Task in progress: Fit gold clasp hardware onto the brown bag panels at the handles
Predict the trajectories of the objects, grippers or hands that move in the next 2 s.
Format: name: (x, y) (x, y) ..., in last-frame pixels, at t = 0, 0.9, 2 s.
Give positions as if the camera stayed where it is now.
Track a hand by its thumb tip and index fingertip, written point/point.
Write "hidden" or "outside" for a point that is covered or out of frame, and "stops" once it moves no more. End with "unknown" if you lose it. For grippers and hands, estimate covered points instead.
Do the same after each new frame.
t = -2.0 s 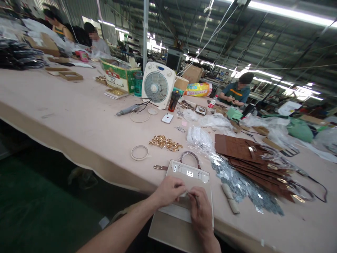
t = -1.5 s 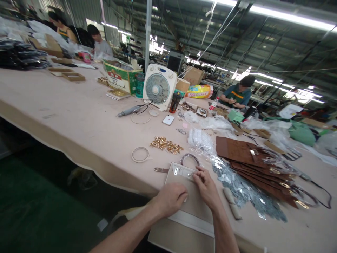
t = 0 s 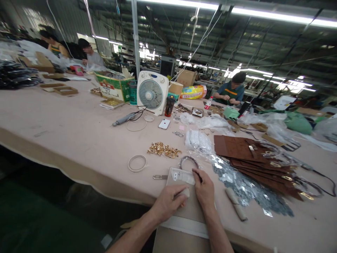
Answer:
brown bag panel with beige lining: (187, 213) (184, 224) (184, 219)
left hand: (187, 196)/(190, 186) (183, 204)/(189, 187) (186, 208)/(188, 209)
right hand: (195, 172)/(193, 169) (187, 199)/(181, 197) (187, 180)/(185, 179)

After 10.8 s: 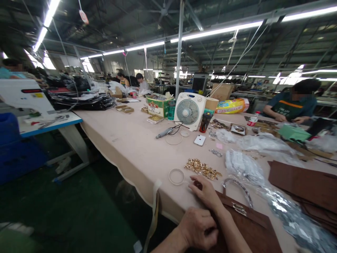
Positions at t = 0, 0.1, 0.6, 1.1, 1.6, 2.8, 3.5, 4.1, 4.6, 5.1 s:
small gold clasp: hidden hidden hidden hidden hidden (209, 174) (199, 178) (197, 180) stops
left hand: (216, 235)/(214, 233) (215, 236)/(212, 235) (192, 195)/(196, 192) (188, 184)/(190, 184) (186, 184)/(187, 185) (190, 172)/(192, 169) (199, 185)/(203, 185) (198, 185)/(201, 186) (199, 186)/(193, 182) (197, 185)/(196, 183)
right hand: (191, 185)/(190, 179) (187, 185)/(187, 179) (188, 184)/(186, 184) (190, 183)/(188, 185) (190, 185)/(188, 186) (209, 176)/(208, 175) (202, 178)/(199, 174) (200, 179)/(199, 175) (197, 180)/(193, 179) (197, 180)/(193, 179)

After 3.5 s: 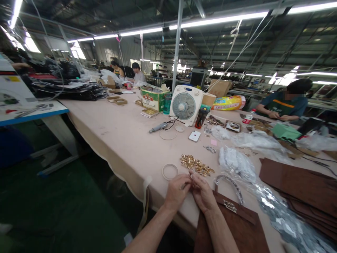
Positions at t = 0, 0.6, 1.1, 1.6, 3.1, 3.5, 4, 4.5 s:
left hand: (190, 184)/(194, 184) (189, 183)/(193, 185) (190, 185)/(184, 180) (188, 183)/(187, 181) (188, 177)/(187, 175) (188, 178)/(188, 176) (187, 177)/(190, 176) (190, 181)/(192, 177)
right hand: (194, 177)/(191, 172) (192, 177)/(192, 173) (188, 179)/(184, 177) (188, 178)/(185, 177) (190, 178)/(190, 177) (191, 179)/(191, 180) (192, 178)/(190, 177) (193, 178)/(191, 182)

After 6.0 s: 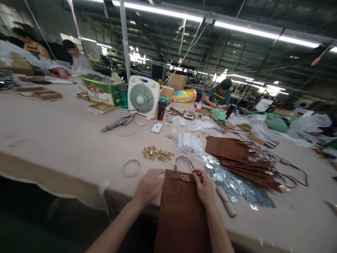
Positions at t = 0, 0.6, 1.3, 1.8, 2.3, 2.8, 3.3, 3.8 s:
brown suede bag panel with handle: (182, 211) (185, 216) (185, 210) (188, 207) (186, 207) (187, 209) (187, 211) (187, 213)
small gold clasp: (194, 171) (191, 178) stops
left hand: (164, 180)/(167, 171) (180, 178)/(176, 177) (168, 166)/(174, 167) (176, 169)/(188, 173) (177, 171)/(187, 175) (176, 172)/(185, 173) (175, 172)/(182, 174) (175, 173)/(182, 175)
right hand: (194, 173)/(194, 170) (193, 179)/(191, 176) (193, 181)/(191, 177) (194, 180)/(192, 178) (193, 181)/(190, 178) (192, 182)/(189, 180) stops

